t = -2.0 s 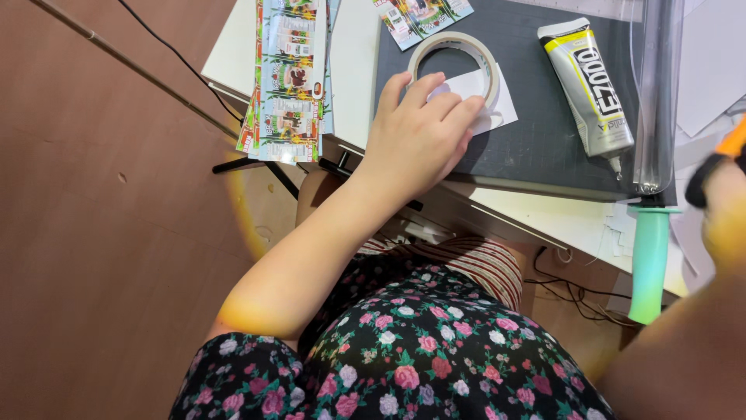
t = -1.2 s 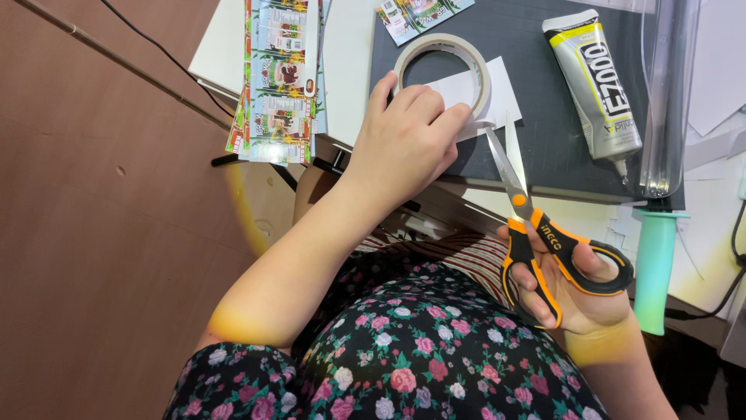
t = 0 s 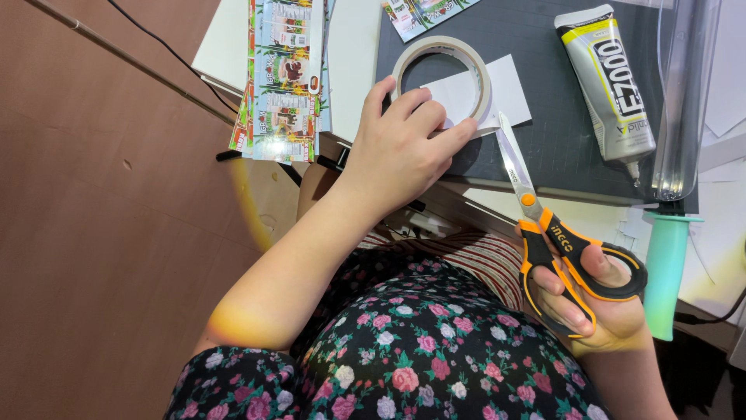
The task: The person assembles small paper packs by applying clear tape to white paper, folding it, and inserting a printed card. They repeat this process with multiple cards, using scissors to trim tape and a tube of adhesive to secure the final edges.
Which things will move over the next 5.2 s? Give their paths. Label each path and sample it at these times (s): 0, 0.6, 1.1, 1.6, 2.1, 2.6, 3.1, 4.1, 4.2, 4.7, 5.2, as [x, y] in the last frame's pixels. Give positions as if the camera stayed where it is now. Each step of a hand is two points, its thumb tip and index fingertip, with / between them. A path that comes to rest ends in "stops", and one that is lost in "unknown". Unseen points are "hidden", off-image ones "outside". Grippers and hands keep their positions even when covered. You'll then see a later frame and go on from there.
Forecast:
roll of white tape: [441, 84] [439, 86] [456, 33] outside outside stops
orange and black scissors: [540, 222] [561, 234] [734, 171] [703, 132] [679, 114] [676, 116] stops
printed card with white back: [480, 97] [480, 97] [480, 97] [480, 97] [480, 97] [480, 97] [480, 97] [480, 97] [480, 97] [480, 97] [490, 110]
left hand: [441, 135]/[464, 122] [442, 137]/[463, 127] [453, 74]/[475, 41] [548, 19]/[559, 19] [505, 171]/[493, 123] [517, 181]/[502, 128] [512, 178]/[514, 125] [479, 177]/[501, 141] [478, 176]/[501, 141] [480, 176]/[502, 140] [475, 186]/[504, 150]
right hand: [592, 248]/[522, 229] [614, 265]/[539, 242] [716, 233]/outside [698, 178]/[711, 144] [676, 165]/[685, 137] [676, 168]/[683, 138] [672, 166]/[679, 134] [531, 163]/[518, 138] [531, 162]/[516, 137] [527, 163]/[516, 131] [517, 145]/[551, 89]

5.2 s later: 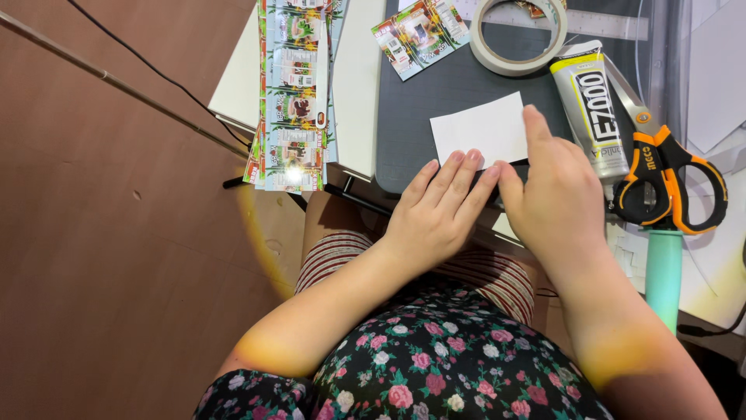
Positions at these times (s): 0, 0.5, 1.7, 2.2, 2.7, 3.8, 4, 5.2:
printed card with white back: [479, 133] [501, 161] [494, 179] [500, 183] [502, 171] [468, 128] [476, 111] [479, 133]
left hand: [468, 205]/[494, 170] [472, 226]/[417, 143] [487, 235]/[471, 189] [487, 238]/[470, 182] [458, 214]/[446, 150] [450, 102]/[468, 60] [449, 97]/[454, 51] [440, 125]/[446, 71]
right hand: [507, 165]/[535, 112] [535, 181]/[554, 151] [511, 217]/[503, 224] [514, 221]/[505, 228] [540, 197]/[538, 209] [485, 165]/[476, 161] [493, 143]/[505, 120] [510, 135]/[519, 124]

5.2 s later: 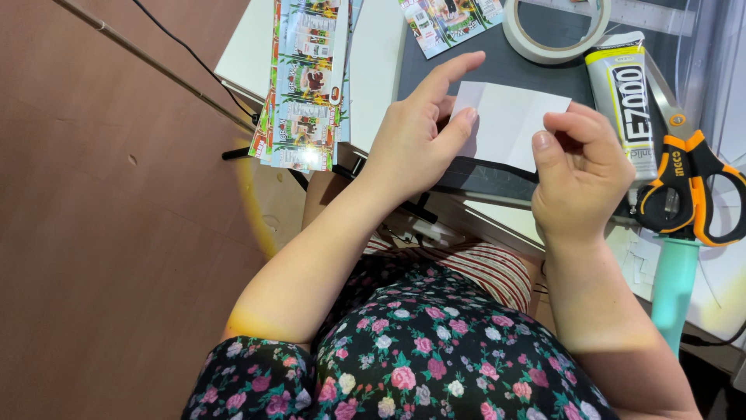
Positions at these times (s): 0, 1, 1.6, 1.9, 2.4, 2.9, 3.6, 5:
roll of white tape: [556, 16] [556, 16] [556, 16] [556, 16] [560, 16] outside [609, 115] [602, 81]
printed card with white back: [508, 126] [506, 120] [507, 124] [505, 123] [501, 124] [501, 99] stops
colorful printed card: [451, 16] [451, 16] [451, 16] [451, 16] [454, 12] [392, 21] stops
left hand: [468, 115]/[481, 56] [478, 123]/[478, 60] [480, 127]/[480, 78] [471, 129]/[489, 75] [469, 117]/[465, 54] [476, 112]/[484, 92] [493, 141]/[489, 138] [485, 140]/[496, 128]
right hand: [541, 130]/[552, 120] [539, 127]/[563, 98] [556, 129]/[574, 97] [545, 122]/[563, 95] [600, 46]/outside [616, 50]/[653, 38] [536, 128]/[554, 109] [527, 119]/[544, 105]

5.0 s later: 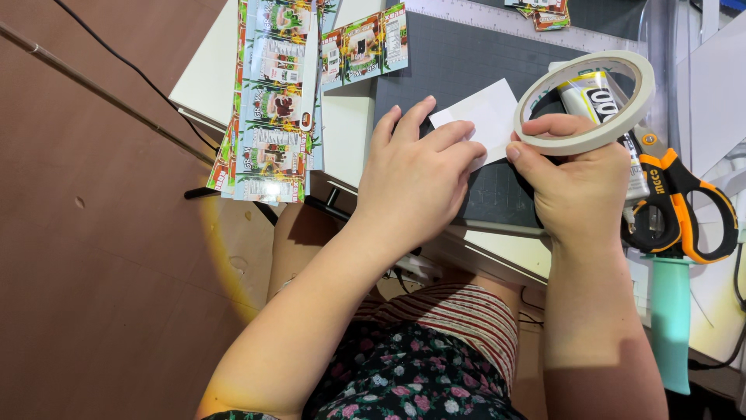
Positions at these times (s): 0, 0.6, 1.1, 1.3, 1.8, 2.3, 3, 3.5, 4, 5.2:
roll of white tape: [584, 103] [602, 91] [575, 82] [575, 81] [552, 78] [489, 126] [475, 139] [462, 144] [453, 143] [435, 144]
orange and black scissors: [657, 159] [657, 159] [657, 159] [657, 159] [657, 159] [657, 159] [661, 155] [698, 249] [503, 322] [627, 308]
printed card with white back: [478, 123] [478, 123] [478, 123] [478, 123] [484, 124] [489, 150] [474, 169] stops
left hand: [468, 167]/[478, 154] [468, 176]/[466, 167] [466, 176]/[464, 169] [465, 176]/[464, 168] [479, 184]/[500, 148] [460, 185]/[462, 178] [463, 194]/[484, 167] [467, 188]/[466, 184] [466, 184]/[463, 181] [449, 190]/[453, 176]
right hand: [509, 144]/[525, 129] [513, 130]/[531, 115] [508, 136]/[522, 116] [507, 134]/[520, 114] [513, 136]/[525, 112] [502, 185]/[522, 150] [675, 213]/[689, 173] [650, 287]/[738, 249] [537, 394]/[477, 331] [644, 388]/[565, 306]

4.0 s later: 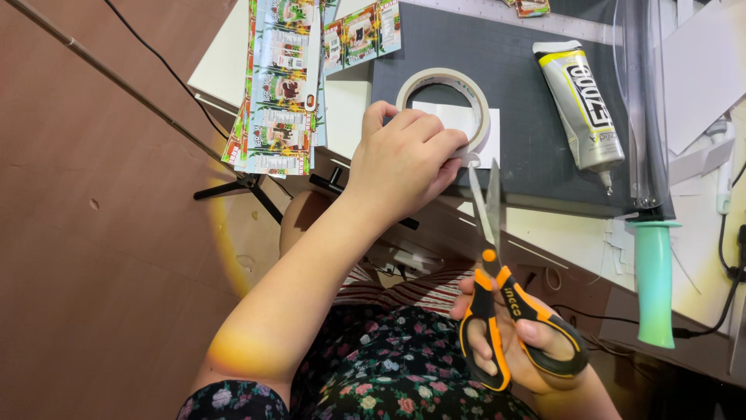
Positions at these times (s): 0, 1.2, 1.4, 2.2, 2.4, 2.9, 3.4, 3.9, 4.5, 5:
roll of white tape: [443, 112] [427, 113] [471, 94] [524, 42] [510, 49] [467, 50] [444, 78] stops
orange and black scissors: [493, 273] [595, 240] [661, 209] [663, 123] [647, 121] stops
printed card with white back: [457, 135] [457, 135] [496, 116] [562, 81] [550, 89] [552, 115] [540, 159] [546, 145] stops
left hand: [457, 152]/[454, 147] [442, 157]/[445, 143] [463, 132]/[475, 111] [531, 74]/[549, 52] [520, 87]/[538, 61] [487, 86]/[498, 69] [468, 126]/[484, 110] [523, 162]/[543, 117] [503, 164]/[525, 102] [511, 172]/[530, 126]
right hand: [523, 328]/[470, 284] [609, 303]/[545, 249] [631, 260]/[698, 200] [660, 168]/[641, 146] [677, 166]/[635, 154] [588, 122]/[598, 120] [578, 146]/[593, 156] [574, 150]/[595, 137] [565, 146]/[585, 127] [555, 150]/[571, 132]

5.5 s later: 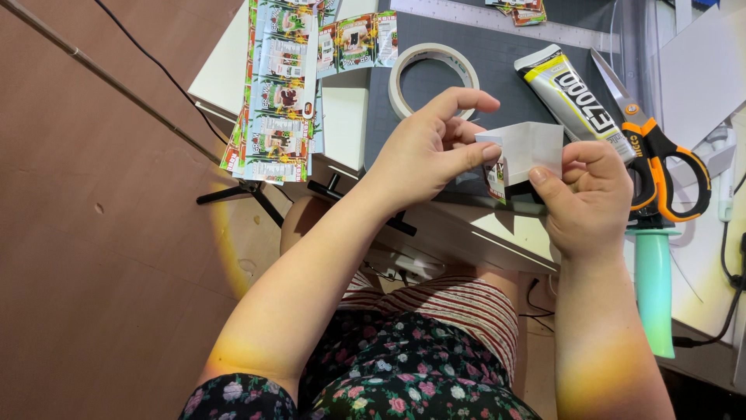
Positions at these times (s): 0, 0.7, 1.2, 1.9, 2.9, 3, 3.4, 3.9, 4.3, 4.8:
printed card with white back: [520, 156] [516, 160] [534, 158] [538, 130] [530, 139] [522, 145] [505, 154] [496, 154] stops
E7000 glue tube: [576, 103] [576, 103] [576, 103] [576, 103] [576, 103] [576, 103] [576, 103] [558, 103] [630, 90] [593, 111]
left hand: [497, 150]/[496, 118] [498, 150]/[496, 124] [508, 178]/[501, 163] [493, 136]/[495, 116] [500, 159]/[504, 119] [502, 164]/[500, 108] [478, 160]/[488, 141] [469, 159]/[472, 164] [470, 175]/[464, 179] [469, 174]/[469, 178]
right hand: [536, 168]/[562, 161] [531, 176]/[556, 166] [566, 159]/[583, 134] [542, 172]/[611, 145] [541, 158]/[578, 141] [542, 155]/[577, 116] [533, 138]/[507, 121] [577, 142]/[599, 92] [612, 129]/[627, 102] [571, 144]/[604, 115]

